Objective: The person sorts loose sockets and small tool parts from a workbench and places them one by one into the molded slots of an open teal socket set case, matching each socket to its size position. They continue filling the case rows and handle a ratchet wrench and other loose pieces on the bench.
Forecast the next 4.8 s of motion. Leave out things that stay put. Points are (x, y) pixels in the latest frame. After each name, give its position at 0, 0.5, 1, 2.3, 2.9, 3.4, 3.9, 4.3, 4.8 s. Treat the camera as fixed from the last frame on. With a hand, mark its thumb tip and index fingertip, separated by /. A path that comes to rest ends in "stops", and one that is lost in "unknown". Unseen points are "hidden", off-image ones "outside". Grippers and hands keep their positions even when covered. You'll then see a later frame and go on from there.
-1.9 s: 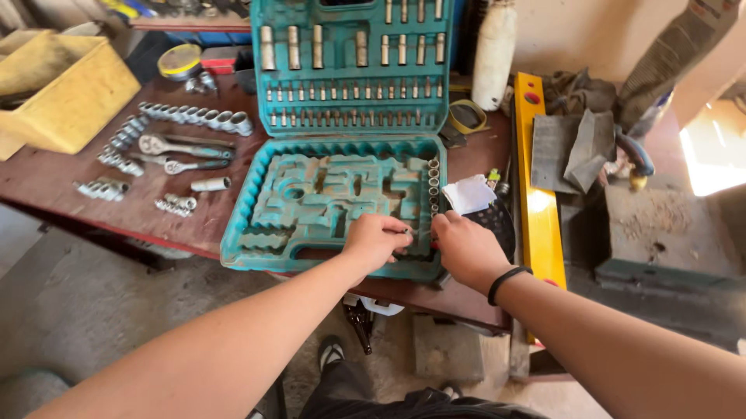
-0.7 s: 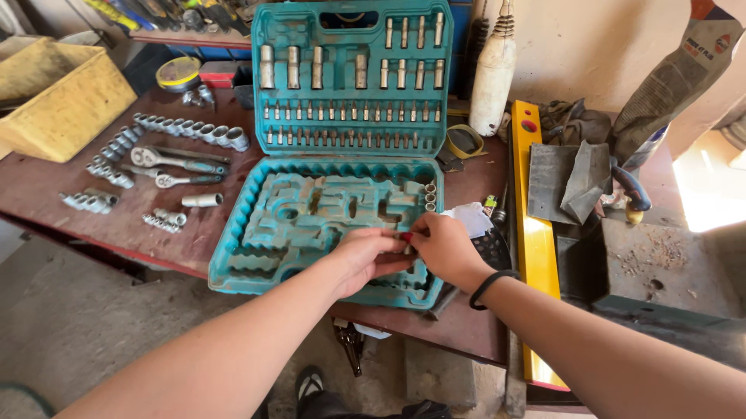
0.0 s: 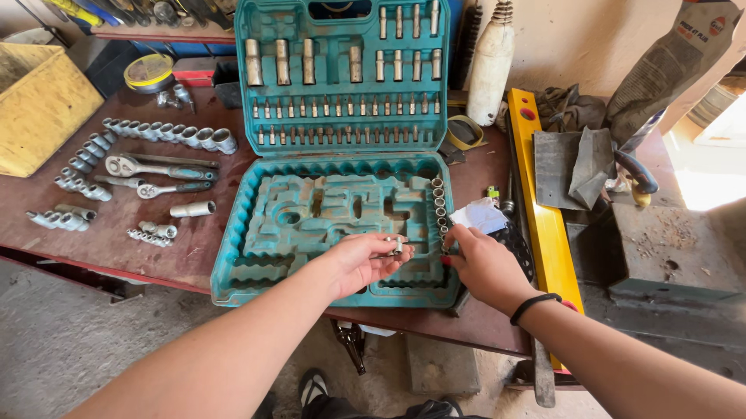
tiny chrome socket: (397, 248) (399, 242) (352, 219) (212, 237) (195, 239) hidden hidden hidden hidden
tiny chrome socket: (449, 250) hidden hidden (230, 228) (204, 237) (200, 235) (203, 231) (205, 229) (207, 226)
left hand: (394, 242)/(404, 240) (396, 243)/(402, 238) (354, 226)/(353, 218) (209, 246)/(206, 235) (194, 247)/(189, 236) (196, 240)/(189, 232) (191, 239)/(186, 232) (199, 234)/(189, 229) (199, 232)/(186, 233)
right hand: (453, 259)/(453, 243) (455, 256)/(458, 252) (429, 235)/(423, 221) (217, 228)/(227, 223) (193, 228)/(200, 226) (193, 222)/(198, 219) (199, 224)/(205, 222) (205, 224)/(202, 219) (205, 196)/(211, 189)

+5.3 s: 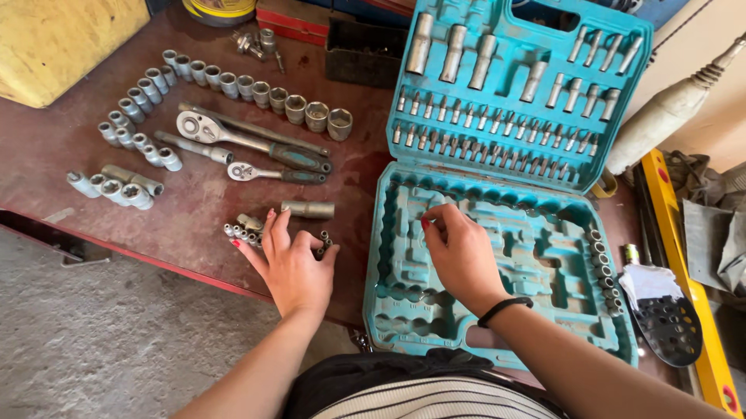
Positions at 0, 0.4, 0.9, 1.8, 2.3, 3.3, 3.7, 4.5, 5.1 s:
tiny chrome socket: (617, 310) (617, 310) (617, 310) (617, 310) hidden hidden (622, 311) (373, 285) (319, 270)
left hand: (335, 250)/(319, 252) (337, 278)/(306, 245) (349, 254)/(321, 226) (378, 242)/(382, 215) (573, 288)/(585, 284) (640, 330)/(636, 322) (671, 325)/(660, 318) (391, 293)/(377, 297) (329, 273)/(317, 274)
right hand: (427, 226)/(429, 220) (471, 234)/(472, 224) (510, 268)/(508, 262) (550, 282)/(552, 276) (626, 336)/(638, 324) (655, 320)/(648, 309) (645, 325)/(651, 316) (625, 305)/(633, 300) (486, 230)/(486, 228)

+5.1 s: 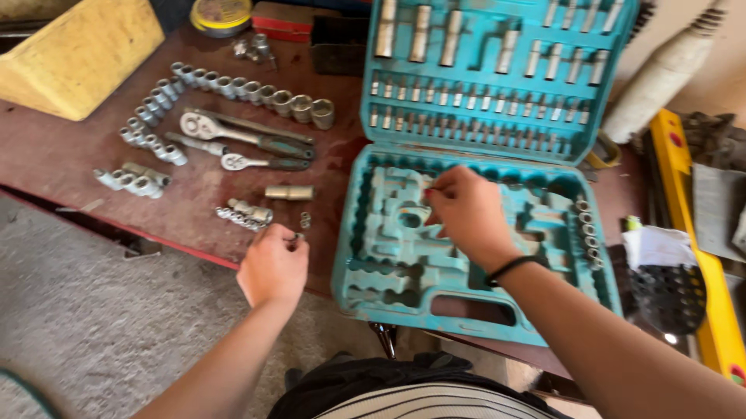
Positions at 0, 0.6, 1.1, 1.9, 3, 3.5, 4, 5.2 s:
left hand: (300, 238)/(291, 240) (303, 230)/(290, 226) (303, 231)/(292, 227) (298, 236)/(287, 223) (291, 244)/(284, 218) (325, 235)/(289, 212) (321, 233)/(279, 219) (600, 276)/(601, 253)
right hand: (431, 192)/(434, 191) (330, 195)/(329, 192) (308, 203)/(302, 198) (324, 193)/(317, 191) (300, 174)/(325, 171) (356, 136)/(371, 144) (619, 205)/(614, 220) (630, 272)/(632, 251)

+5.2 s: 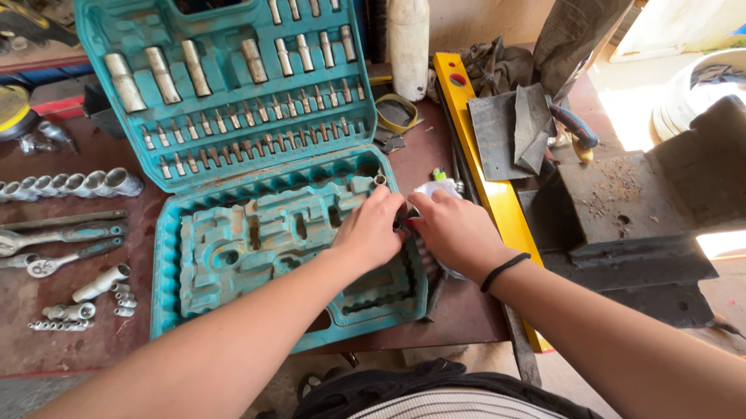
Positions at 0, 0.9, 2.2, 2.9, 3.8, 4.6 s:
small chrome socket: (413, 212) hidden (423, 226) (424, 228) (423, 230) (260, 240)
left hand: (402, 235)/(397, 213) (390, 226)/(390, 226) (386, 185)/(371, 192) (405, 206)/(382, 189) (393, 207)/(380, 202) (228, 164)/(213, 169)
right hand: (418, 223)/(416, 202) (415, 225)/(402, 209) (415, 237)/(420, 230) (415, 239)/(421, 233) (415, 241)/(420, 234) (259, 253)/(263, 244)

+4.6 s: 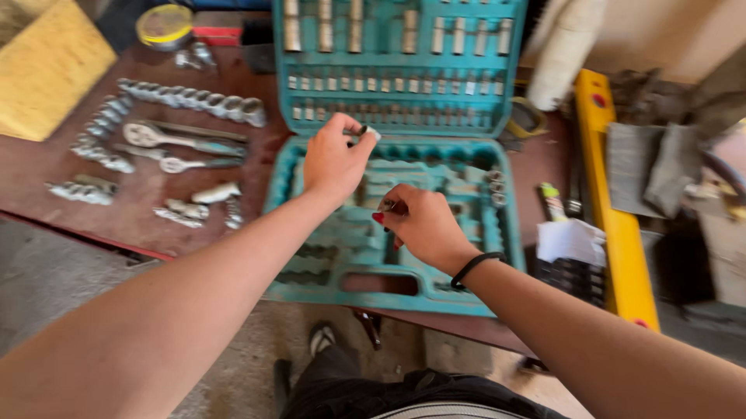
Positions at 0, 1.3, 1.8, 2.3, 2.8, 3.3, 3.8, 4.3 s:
small chrome socket: (386, 207) (251, 193) (250, 199) stops
small chrome socket: (354, 136) (201, 146) (215, 153) (247, 161) (250, 174) (251, 189) (257, 194) (257, 194)
small chrome socket: (371, 135) hidden hidden (225, 158) (213, 167) (201, 175) (254, 165) (267, 179)
left hand: (377, 130)/(359, 132) (194, 142)/(193, 148) (208, 152)/(202, 152) (233, 164)/(231, 155) (204, 157)/(219, 166) (200, 180)/(204, 174) (244, 171)/(254, 159) (255, 176)/(267, 173)
right hand: (382, 219)/(385, 212) (249, 198)/(246, 193) (249, 204)/(249, 198) (239, 178)/(252, 167) (245, 182)/(244, 173) (254, 195)/(247, 185) (289, 163)/(283, 154) (312, 166)/(308, 158)

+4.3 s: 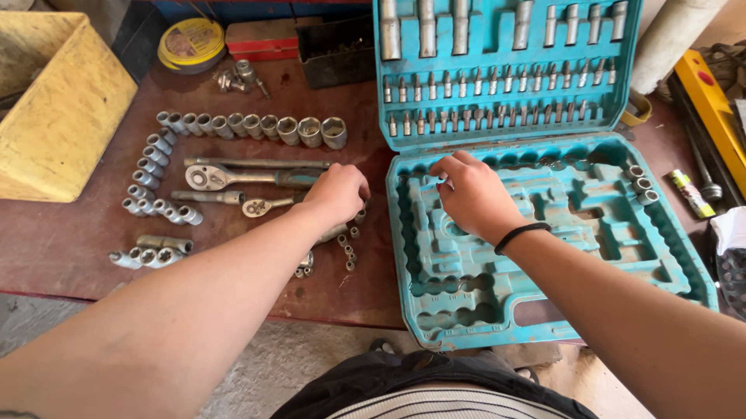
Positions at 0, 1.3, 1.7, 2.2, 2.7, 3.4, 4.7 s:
pair of chrome sockets: (646, 190) (646, 190) (646, 190) (646, 190) (648, 185) hidden (448, 189)
left hand: (355, 201)/(365, 196) (419, 155)/(424, 140) (588, 192)/(591, 175) (645, 207)/(628, 183) (655, 184)/(648, 185) (638, 191)/(632, 178) (441, 189)/(441, 187)
right hand: (442, 185)/(434, 175) (549, 175)/(541, 168) (677, 224)/(677, 203) (680, 240)/(673, 202) (680, 243)/(670, 201) (680, 243)/(671, 199) (569, 246)/(563, 201)

